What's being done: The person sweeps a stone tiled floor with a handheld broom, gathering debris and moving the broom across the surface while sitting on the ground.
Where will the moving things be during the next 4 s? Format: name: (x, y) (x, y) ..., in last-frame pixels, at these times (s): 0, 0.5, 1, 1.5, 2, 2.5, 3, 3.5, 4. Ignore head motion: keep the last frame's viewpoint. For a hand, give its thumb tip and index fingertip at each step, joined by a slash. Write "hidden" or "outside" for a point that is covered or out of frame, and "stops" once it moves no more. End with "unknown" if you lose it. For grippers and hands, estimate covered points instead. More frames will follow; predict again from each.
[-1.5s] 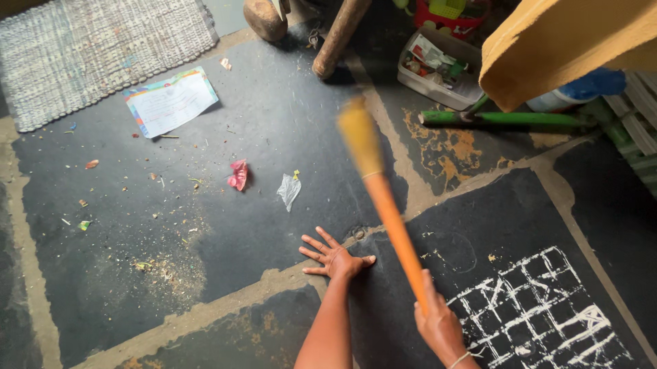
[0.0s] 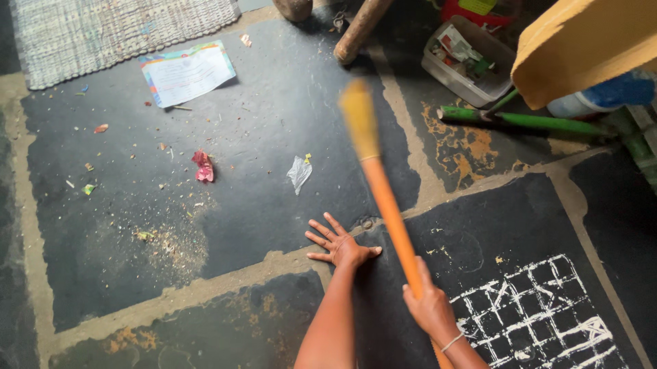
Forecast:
grass broom with orange handle: (388, 209) (397, 214) (327, 189) (331, 328) (277, 254) (269, 237) (210, 301) (156, 355) outside
crumpled red wrapper: (203, 167) (203, 167) (203, 167) (203, 167) (176, 175) (187, 191) stops
pile of dust and crumbs: (169, 244) (169, 244) (169, 244) (169, 244) (135, 161) (154, 160) stops
left hand: (382, 249)/(321, 215) (378, 242)/(320, 207) (200, 301)/(188, 286) outside outside outside outside outside outside
right hand: (404, 284)/(419, 251) (400, 277)/(418, 257) (350, 253)/(362, 236) (384, 315)/(374, 290) (309, 279)/(332, 260) (290, 264)/(316, 251) (258, 313)/(274, 289) (208, 351)/(221, 322) outside/(182, 351)

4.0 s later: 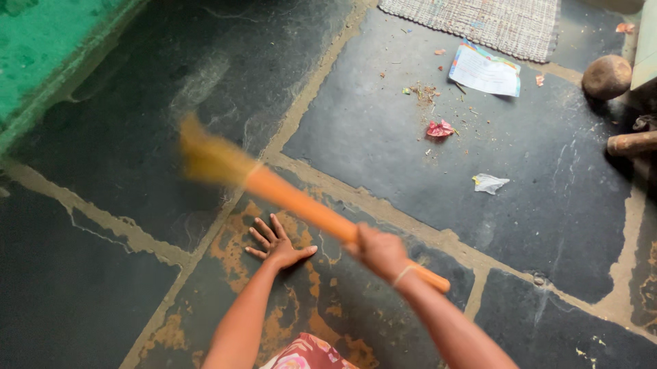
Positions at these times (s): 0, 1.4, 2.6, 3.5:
grass broom with orange handle: (308, 208) (302, 159) (338, 103) (296, 27)
left hand: (316, 252)/(276, 219) (277, 202)/(222, 194) (287, 198)/(230, 194) (289, 198)/(230, 194)
right hand: (343, 246)/(361, 235) (351, 248)/(361, 220) (338, 151)/(351, 143) (307, 70)/(313, 69)

